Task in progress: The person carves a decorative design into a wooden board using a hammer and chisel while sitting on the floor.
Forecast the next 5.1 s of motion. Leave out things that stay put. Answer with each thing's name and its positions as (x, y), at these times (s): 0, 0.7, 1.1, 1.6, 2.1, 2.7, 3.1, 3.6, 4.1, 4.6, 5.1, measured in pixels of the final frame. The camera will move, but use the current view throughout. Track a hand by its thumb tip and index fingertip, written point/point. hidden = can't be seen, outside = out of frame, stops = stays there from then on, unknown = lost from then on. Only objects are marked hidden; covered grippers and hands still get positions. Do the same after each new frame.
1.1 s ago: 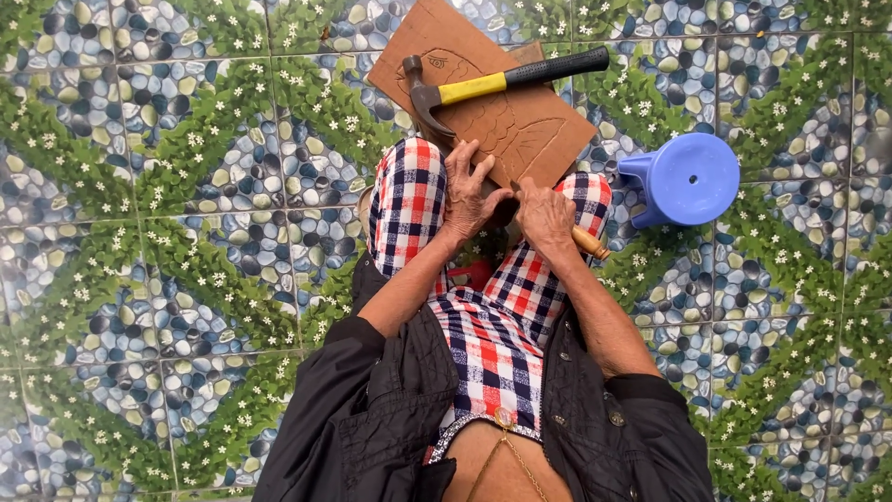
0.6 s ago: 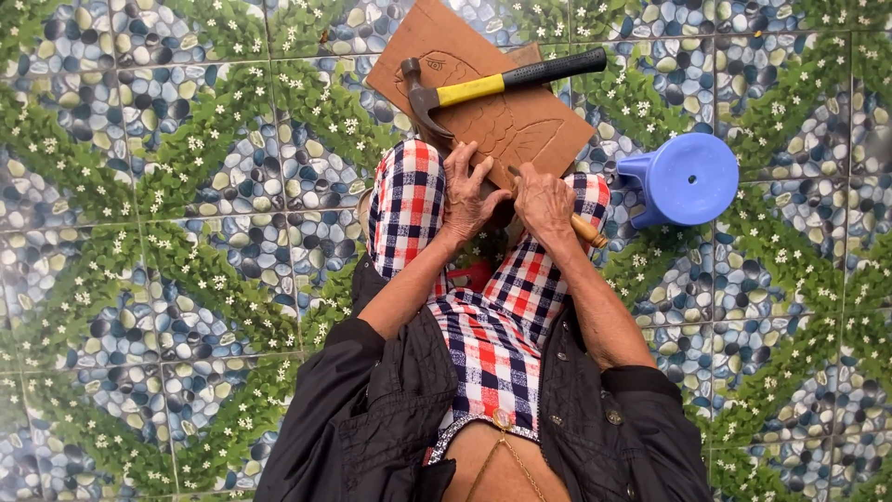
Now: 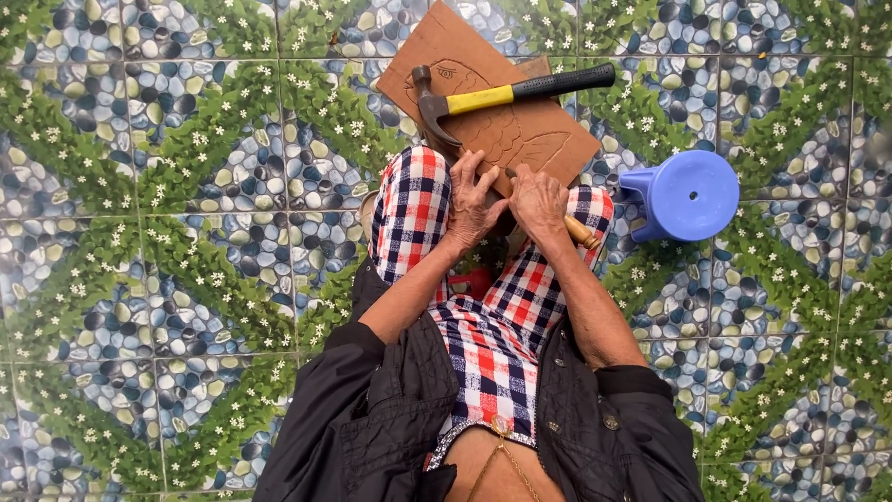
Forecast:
wooden-handled chisel: (573, 227) (579, 248) (585, 251) (574, 233) (573, 227) (579, 245) (583, 253) (580, 231) (578, 221) (585, 238) (587, 249)
right hand: (512, 183)/(522, 186) (525, 208)/(528, 208) (528, 208)/(530, 213) (517, 179)/(521, 182) (511, 197)/(522, 188) (523, 205)/(527, 208) (527, 212)/(530, 217) (518, 181)/(526, 187) (516, 181)/(521, 184) (523, 200)/(528, 204) (525, 208)/(531, 215)

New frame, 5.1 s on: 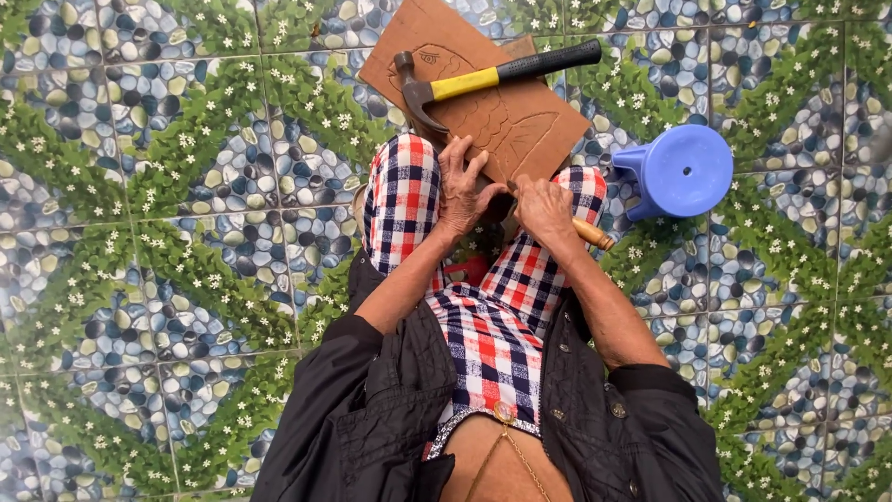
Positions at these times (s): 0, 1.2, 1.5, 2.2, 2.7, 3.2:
wooden-handled chisel: (581, 229) (568, 212) (569, 208) (574, 218) (582, 226) (568, 209)
right hand: (516, 191)/(523, 198) (504, 163)/(510, 167) (507, 165)/(512, 169) (514, 181)/(519, 187) (518, 190)/(521, 192) (506, 164)/(512, 167)

